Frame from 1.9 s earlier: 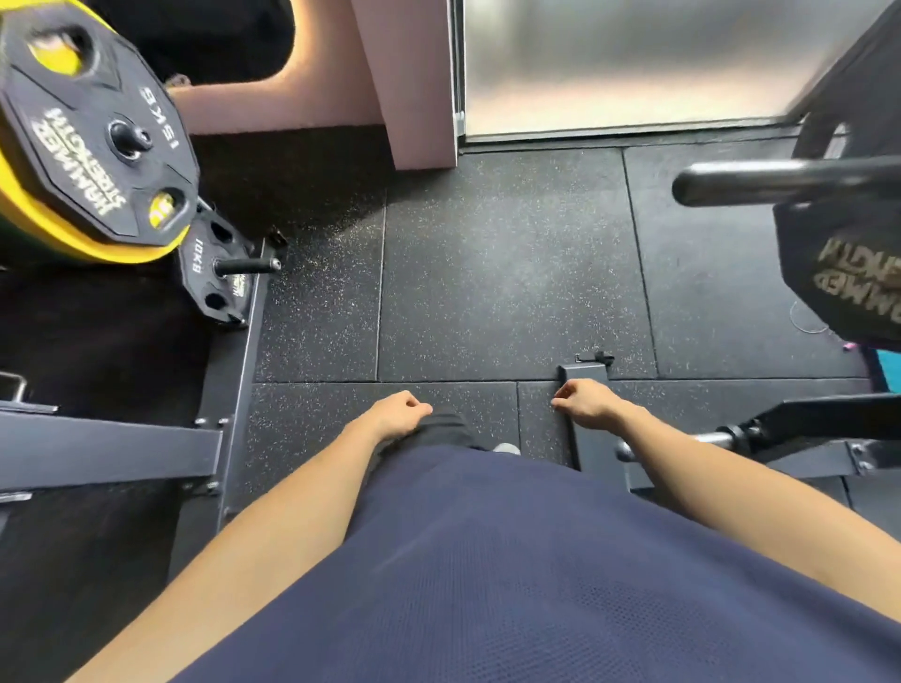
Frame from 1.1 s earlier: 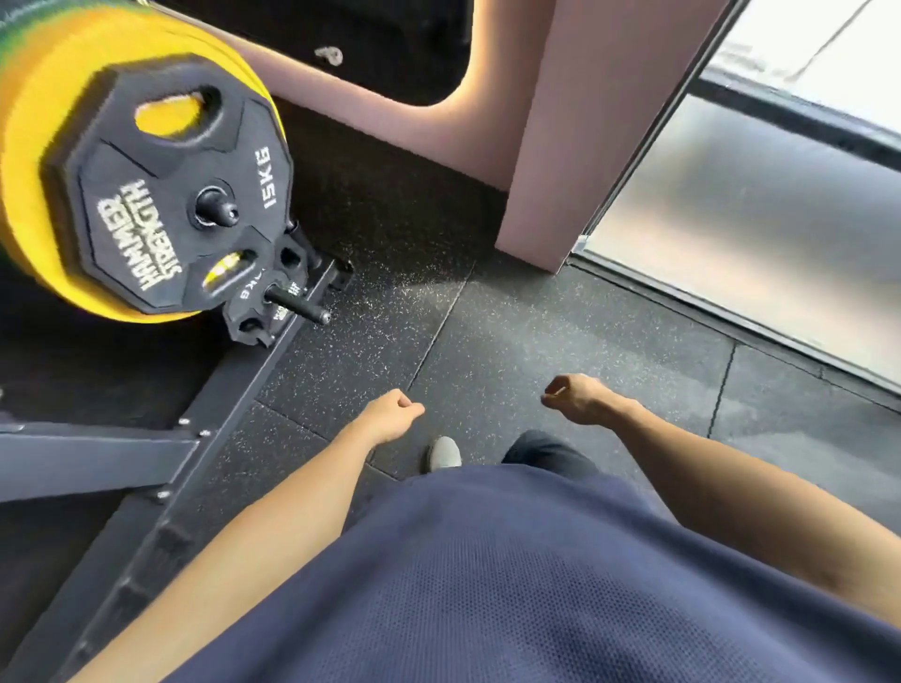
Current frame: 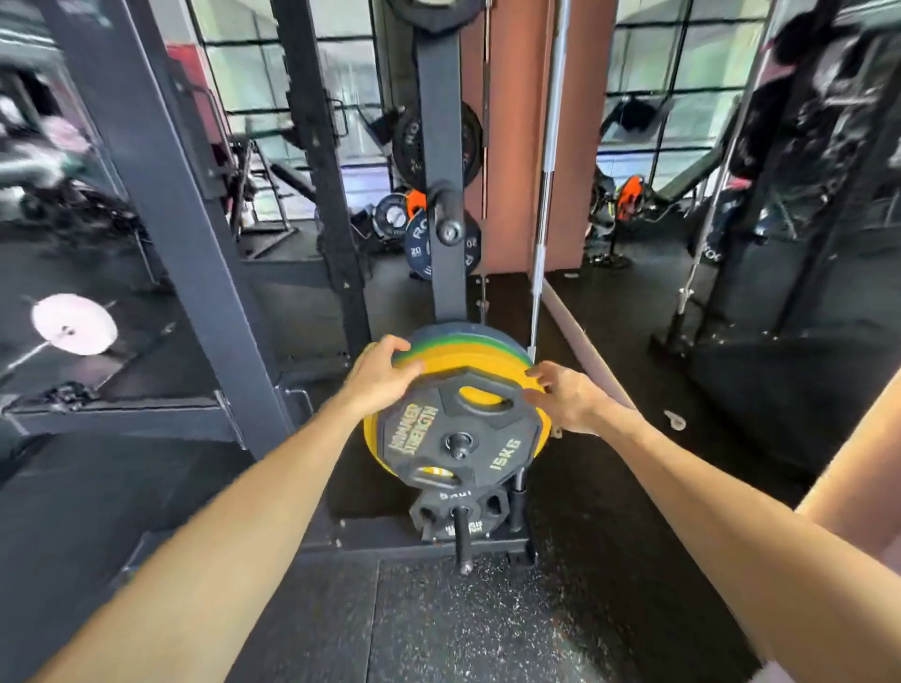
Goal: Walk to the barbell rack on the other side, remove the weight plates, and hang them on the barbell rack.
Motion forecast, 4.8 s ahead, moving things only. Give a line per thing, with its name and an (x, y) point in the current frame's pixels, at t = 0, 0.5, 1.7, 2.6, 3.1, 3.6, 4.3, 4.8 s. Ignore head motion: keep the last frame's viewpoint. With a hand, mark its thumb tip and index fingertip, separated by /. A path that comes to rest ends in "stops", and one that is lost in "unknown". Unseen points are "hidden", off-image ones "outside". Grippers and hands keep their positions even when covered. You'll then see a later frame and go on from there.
left hand: (422, 355)/(407, 342) (394, 55)/(374, 44) outside outside outside outside outside outside
right hand: (522, 386)/(528, 367) (517, 90)/(525, 68) outside outside outside outside outside outside

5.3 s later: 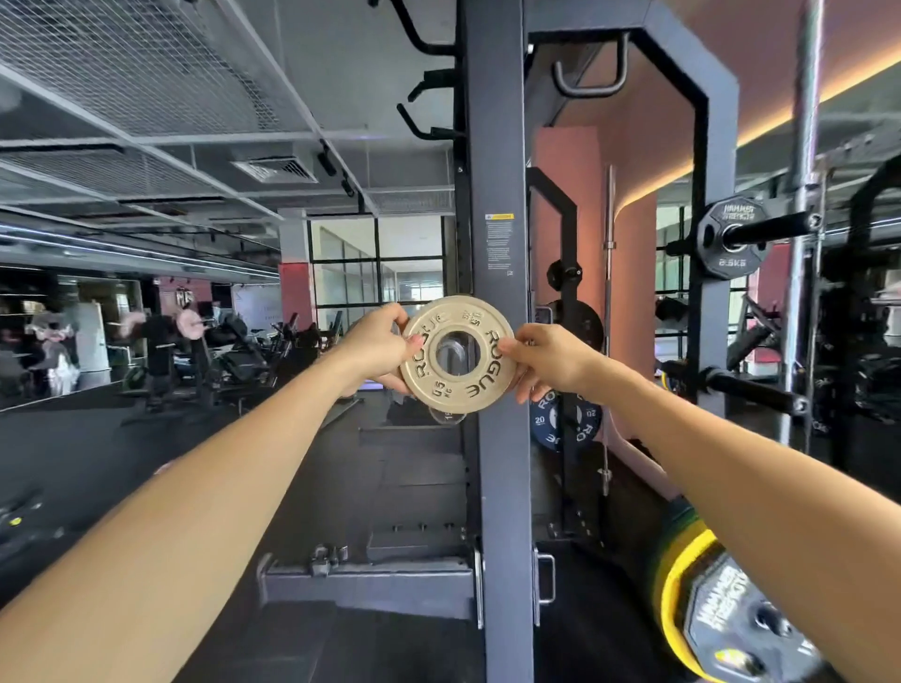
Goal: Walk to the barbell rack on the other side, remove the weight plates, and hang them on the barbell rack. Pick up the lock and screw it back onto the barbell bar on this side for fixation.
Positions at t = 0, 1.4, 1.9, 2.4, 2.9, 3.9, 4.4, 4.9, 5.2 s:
small cream Rogue weight plate: (458, 353) (451, 380) (449, 361) (449, 355) stops
black barbell lock collar: (328, 559) (328, 559) (328, 559) (328, 559) (328, 559) (328, 559) (328, 559) (325, 557) (312, 530)
left hand: (419, 338)/(415, 339) (422, 374)/(424, 363) (425, 359)/(426, 350) (427, 354)/(429, 346) (418, 372)/(408, 369) (270, 440)/(265, 432) (310, 525)/(306, 521) (319, 567)/(316, 564) (303, 541)/(300, 538)
right hand: (500, 339)/(509, 359) (480, 376)/(486, 386) (472, 358)/(477, 367) (468, 351)/(473, 359) (460, 385)/(464, 388) (309, 445)/(321, 439) (336, 521)/(341, 518) (347, 548)/(345, 550) (332, 523)/(332, 528)

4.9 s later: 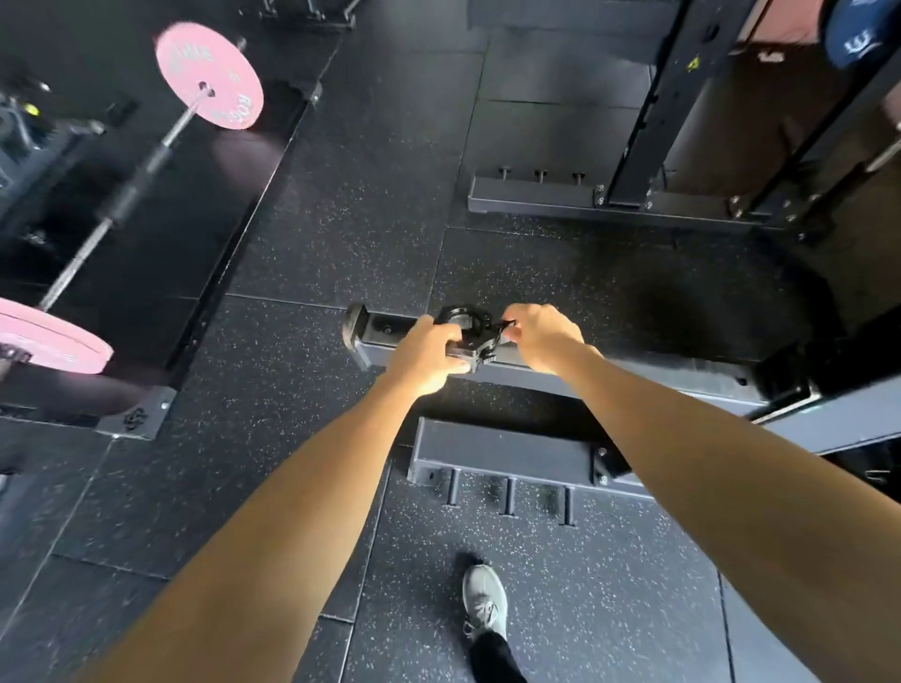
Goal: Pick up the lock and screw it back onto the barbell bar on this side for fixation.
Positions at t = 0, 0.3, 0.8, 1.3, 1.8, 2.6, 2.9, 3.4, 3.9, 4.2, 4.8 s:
black barbell lock collar: (470, 335) (457, 322) (509, 609) hidden hidden hidden hidden hidden hidden hidden hidden
left hand: (465, 364)/(454, 349) (439, 361)/(431, 351) unknown

